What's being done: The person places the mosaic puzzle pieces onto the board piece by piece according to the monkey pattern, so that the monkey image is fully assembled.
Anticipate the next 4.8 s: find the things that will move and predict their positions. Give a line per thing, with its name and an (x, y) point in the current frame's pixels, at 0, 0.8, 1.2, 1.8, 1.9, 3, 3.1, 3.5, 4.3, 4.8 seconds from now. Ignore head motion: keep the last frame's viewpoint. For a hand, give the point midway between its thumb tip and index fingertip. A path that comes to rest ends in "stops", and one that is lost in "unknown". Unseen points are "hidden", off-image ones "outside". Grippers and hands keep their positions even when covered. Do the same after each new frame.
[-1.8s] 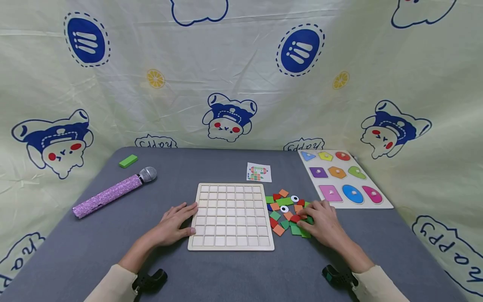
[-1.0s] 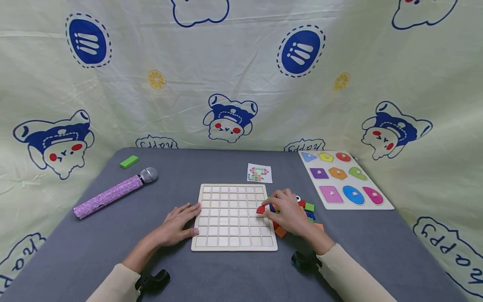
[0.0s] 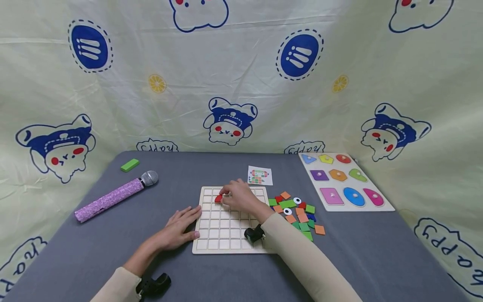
light green square tile: (291, 204) (291, 204) (291, 204) (291, 204) (291, 204) (291, 204) (291, 204) (290, 203) (289, 198) (272, 196)
right hand: (230, 197) (228, 197) (227, 198) (240, 194) (250, 193) (295, 196) (296, 198) (298, 202) (297, 197) (281, 196)

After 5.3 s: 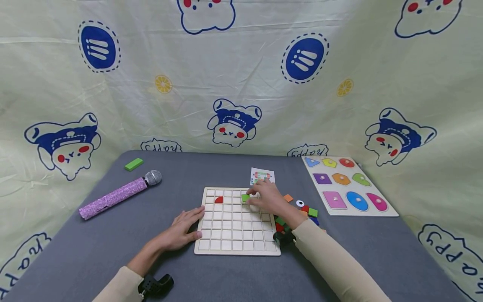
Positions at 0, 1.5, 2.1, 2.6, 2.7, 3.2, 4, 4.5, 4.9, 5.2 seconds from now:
light green square tile: (245, 198) (227, 199) stops
light green square tile: (275, 204) (275, 204) (275, 204) (275, 204) (275, 204) (274, 203) (275, 201) (273, 201) (263, 199) (250, 200)
right hand: (255, 198) (237, 199) (250, 195) (276, 197) (279, 198) (282, 201) (283, 201) (283, 200) (272, 199) (260, 198)

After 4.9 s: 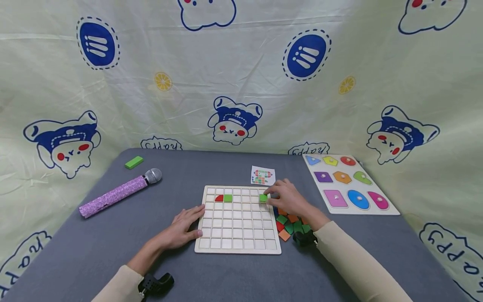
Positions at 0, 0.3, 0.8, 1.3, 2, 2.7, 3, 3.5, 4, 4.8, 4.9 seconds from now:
light green square tile: (263, 198) (251, 198) (238, 198) stops
right hand: (273, 197) (261, 196) (248, 197) (246, 198) (257, 195) (291, 199) (297, 201) stops

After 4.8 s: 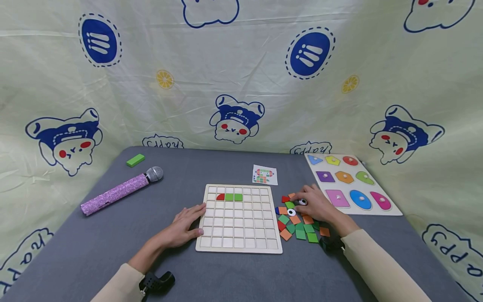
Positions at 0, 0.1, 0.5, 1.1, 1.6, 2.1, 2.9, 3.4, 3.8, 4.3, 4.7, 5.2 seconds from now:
light green square tile: (290, 205) (290, 205) (290, 205) (278, 202) (256, 199) (248, 197) stops
right hand: (299, 204) (300, 204) (299, 204) (288, 202) (267, 198) (258, 197) (264, 195) (288, 201) (309, 198) (299, 203) (293, 200) (287, 197)

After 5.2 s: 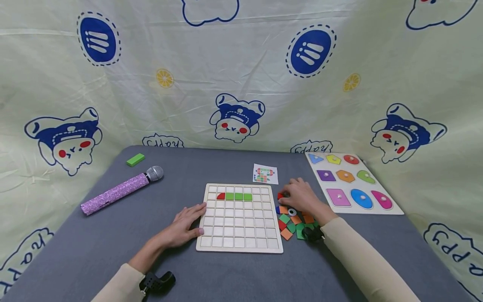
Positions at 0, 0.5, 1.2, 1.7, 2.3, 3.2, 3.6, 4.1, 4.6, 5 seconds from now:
red quarter-circle tile: (281, 196) (279, 195) (260, 194) (256, 195) stops
right hand: (287, 197) (285, 197) (267, 195) (263, 197) (266, 196) (308, 200) (321, 204) (321, 205) (318, 205) (312, 205)

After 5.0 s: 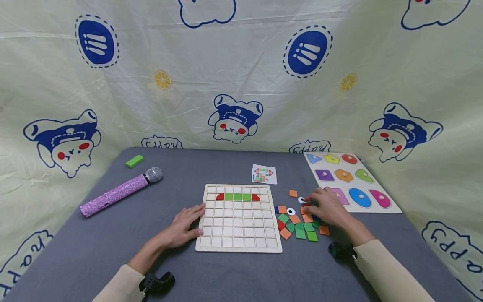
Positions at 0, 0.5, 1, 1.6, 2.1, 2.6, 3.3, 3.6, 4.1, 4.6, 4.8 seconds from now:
blue semicircle tile: (277, 210) (277, 210) (276, 209) (276, 209) (274, 208) (240, 204) (212, 203) stops
right hand: (310, 204) (292, 208) (284, 209) (283, 209) (281, 208) (249, 205) (221, 202) (221, 203) (224, 201) (255, 195) (272, 193)

